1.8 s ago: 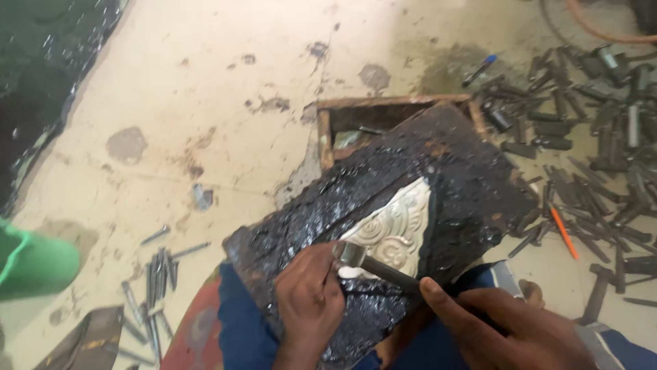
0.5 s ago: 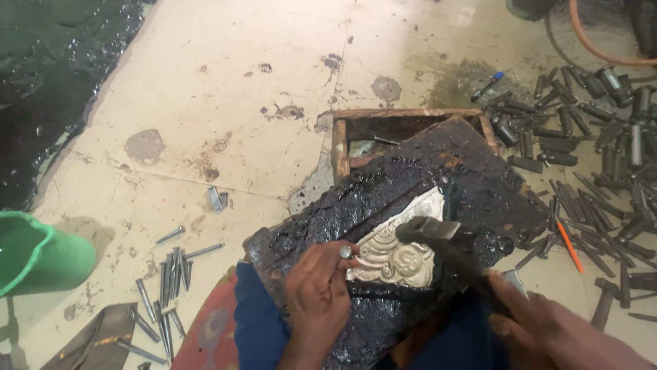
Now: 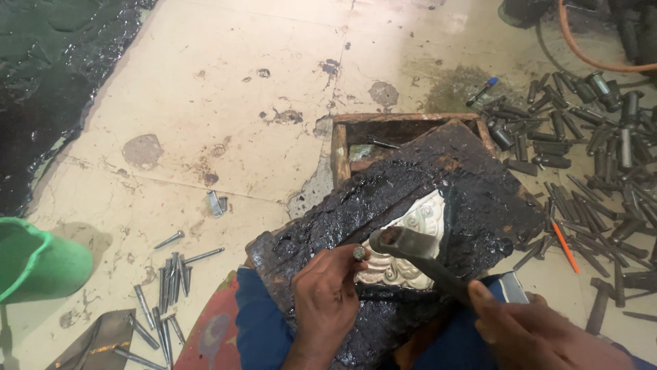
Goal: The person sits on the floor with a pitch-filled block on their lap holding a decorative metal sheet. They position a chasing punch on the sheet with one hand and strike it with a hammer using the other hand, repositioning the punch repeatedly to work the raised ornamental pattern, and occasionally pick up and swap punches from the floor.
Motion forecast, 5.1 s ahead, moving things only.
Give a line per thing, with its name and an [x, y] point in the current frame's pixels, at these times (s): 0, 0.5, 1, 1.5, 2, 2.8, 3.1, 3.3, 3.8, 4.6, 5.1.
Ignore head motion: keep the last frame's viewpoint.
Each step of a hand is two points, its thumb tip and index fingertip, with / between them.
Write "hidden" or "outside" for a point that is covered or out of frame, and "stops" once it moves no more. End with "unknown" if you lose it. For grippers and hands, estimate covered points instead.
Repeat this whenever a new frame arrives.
chasing hammer: [436, 270] [404, 272] [399, 273] [394, 271] [390, 271] [406, 267] [485, 266] [462, 257] [426, 243] [405, 242] [403, 244]
steel chasing punch: [358, 256] [357, 258] [353, 257] [348, 258] [346, 257] [338, 254] [305, 244] [349, 249] [355, 241] [352, 241] [349, 243]
left hand: [347, 264]/[359, 251] [343, 267]/[356, 248] [339, 262]/[353, 246] [335, 267]/[349, 245] [335, 266]/[346, 244] [338, 258]/[343, 250] [317, 246]/[319, 240] [346, 252]/[349, 245] [344, 250]/[354, 238] [351, 249]/[352, 238] [349, 251]/[350, 240]
right hand: [504, 349]/[479, 306] [484, 346]/[456, 308] [481, 347]/[451, 308] [479, 355]/[449, 312] [478, 352]/[446, 312] [484, 342]/[458, 297] [515, 329]/[528, 290] [495, 317]/[499, 269] [494, 338]/[468, 278] [483, 321]/[455, 268] [488, 320]/[454, 265]

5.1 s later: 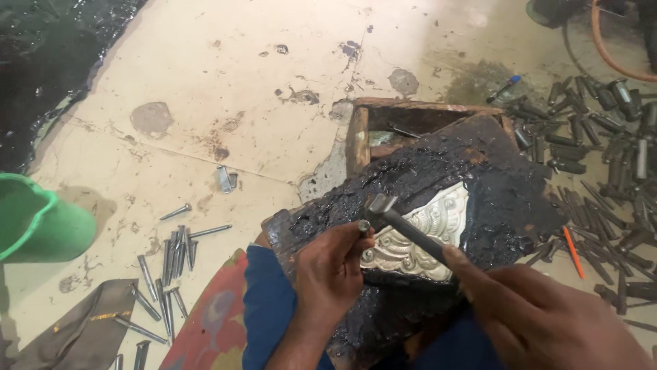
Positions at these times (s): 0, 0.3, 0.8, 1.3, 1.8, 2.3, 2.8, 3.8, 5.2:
chasing hammer: [415, 236] [429, 233] [421, 238] [413, 242] [403, 249] [401, 251] [400, 254] [399, 265] [461, 271]
steel chasing punch: [363, 230] [363, 230] [357, 232] [356, 236] [355, 237] [354, 239] [353, 242] [356, 248] [436, 230]
left hand: [362, 239]/[364, 227] [364, 238]/[361, 229] [359, 240]/[358, 231] [361, 241]/[359, 234] [357, 243]/[357, 236] [356, 244]/[357, 234] [356, 246]/[357, 236] [352, 256]/[358, 245] [430, 228]/[430, 231]
right hand: [497, 318]/[466, 262] [501, 321]/[480, 265] [493, 317]/[471, 271] [491, 319]/[463, 274] [485, 330]/[457, 279] [488, 333]/[460, 283] [498, 338]/[466, 294] [504, 348]/[468, 299] [487, 335]/[500, 301]

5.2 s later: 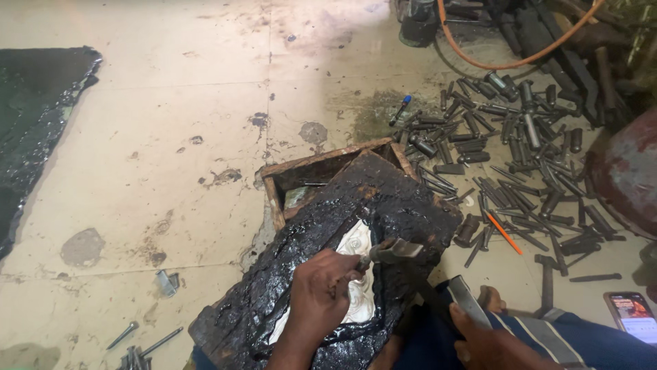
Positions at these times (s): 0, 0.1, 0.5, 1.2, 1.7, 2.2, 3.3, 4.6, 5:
chasing hammer: [421, 283] [415, 286] [421, 290] [418, 294] [421, 294] [411, 293] [430, 290] [509, 306] [501, 306]
steel chasing punch: [363, 262] [364, 264] [363, 265] [361, 266] [359, 267] [359, 266] [360, 263] [198, 253] [269, 256]
black pitch block with embossed metal sheet: [337, 272] [337, 272] [337, 272] [337, 272] [337, 272] [337, 272] [337, 272] [337, 272] [364, 292]
left hand: [357, 262]/[360, 265] [356, 265]/[359, 262] [354, 267]/[357, 266] [348, 269]/[355, 265] [349, 270]/[353, 270] [348, 270]/[354, 265] [347, 271]/[357, 260] [210, 254]/[211, 255] [270, 308]/[268, 308]
right hand: [464, 337]/[463, 299] [464, 338]/[461, 300] [457, 339]/[460, 306] [458, 346]/[457, 319] [456, 355]/[448, 329] [459, 353]/[454, 321] [459, 359]/[461, 332] [507, 360]/[493, 330] [504, 359]/[489, 311]

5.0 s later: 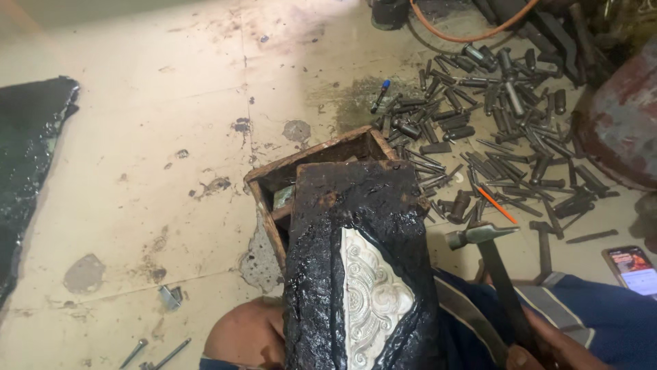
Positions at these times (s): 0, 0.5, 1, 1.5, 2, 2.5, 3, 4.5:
chasing hammer: [499, 275] [459, 271] [423, 282] [420, 285] [419, 287] [418, 284] stops
steel chasing punch: [261, 257] [362, 247] [366, 259] [369, 261] [368, 261] [366, 261] [364, 260] [358, 257]
left hand: [272, 308]/[270, 308] [361, 250]/[365, 247] [364, 262]/[368, 260] [364, 268]/[370, 271] [365, 268]/[371, 271] [362, 266]/[367, 268] [359, 265]/[364, 263] [353, 263]/[359, 259]
right hand: [506, 327]/[489, 282] [487, 333]/[483, 289] [478, 331]/[483, 322] [477, 342]/[476, 332] [476, 344]/[473, 332] [474, 346]/[469, 335] [475, 350]/[471, 340] [492, 344]/[468, 336]

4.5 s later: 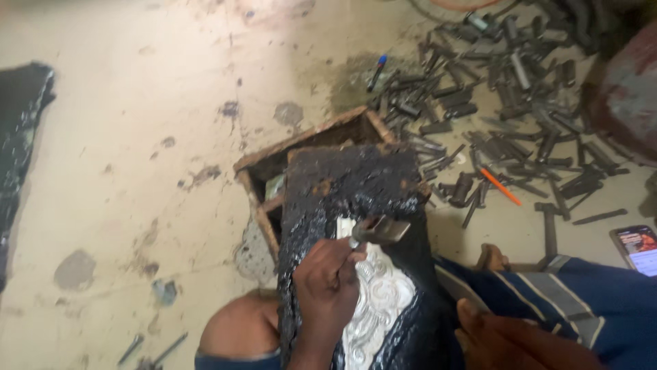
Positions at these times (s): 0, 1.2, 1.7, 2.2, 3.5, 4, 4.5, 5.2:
chasing hammer: [415, 265] [411, 263] [412, 264] [412, 263] [400, 275] [386, 273] [377, 274] [420, 253]
steel chasing punch: [354, 245] [359, 246] [356, 245] [354, 245] [340, 250] [335, 250] [331, 252] [320, 246]
left hand: [350, 251]/[356, 247] [350, 253]/[360, 249] [349, 254]/[359, 249] [347, 251]/[353, 247] [341, 251]/[346, 246] [337, 256]/[339, 255] [333, 257]/[335, 258] [325, 248]/[332, 240]
right hand: [492, 326]/[468, 319] [484, 306]/[467, 286] [485, 343]/[465, 332] [485, 322]/[462, 312] [460, 352]/[437, 331] [455, 345]/[433, 320] [461, 363]/[432, 348] [474, 294]/[476, 289]

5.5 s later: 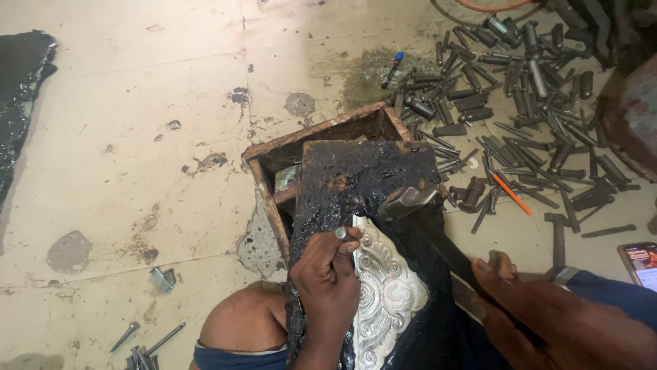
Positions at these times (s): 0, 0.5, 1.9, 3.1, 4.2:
chasing hammer: [441, 243] [385, 254] [366, 254] [509, 185] [431, 189]
steel chasing punch: [341, 235] [342, 240] [333, 244] [349, 200] [378, 201]
left hand: [345, 239]/[353, 234] [345, 247]/[356, 239] [334, 247]/[351, 239] [354, 209]/[357, 207] [378, 214]/[379, 202]
right hand: [491, 301]/[493, 270] [477, 305]/[455, 270] [456, 325]/[423, 283] [548, 269]/[548, 218] [507, 245]/[491, 204]

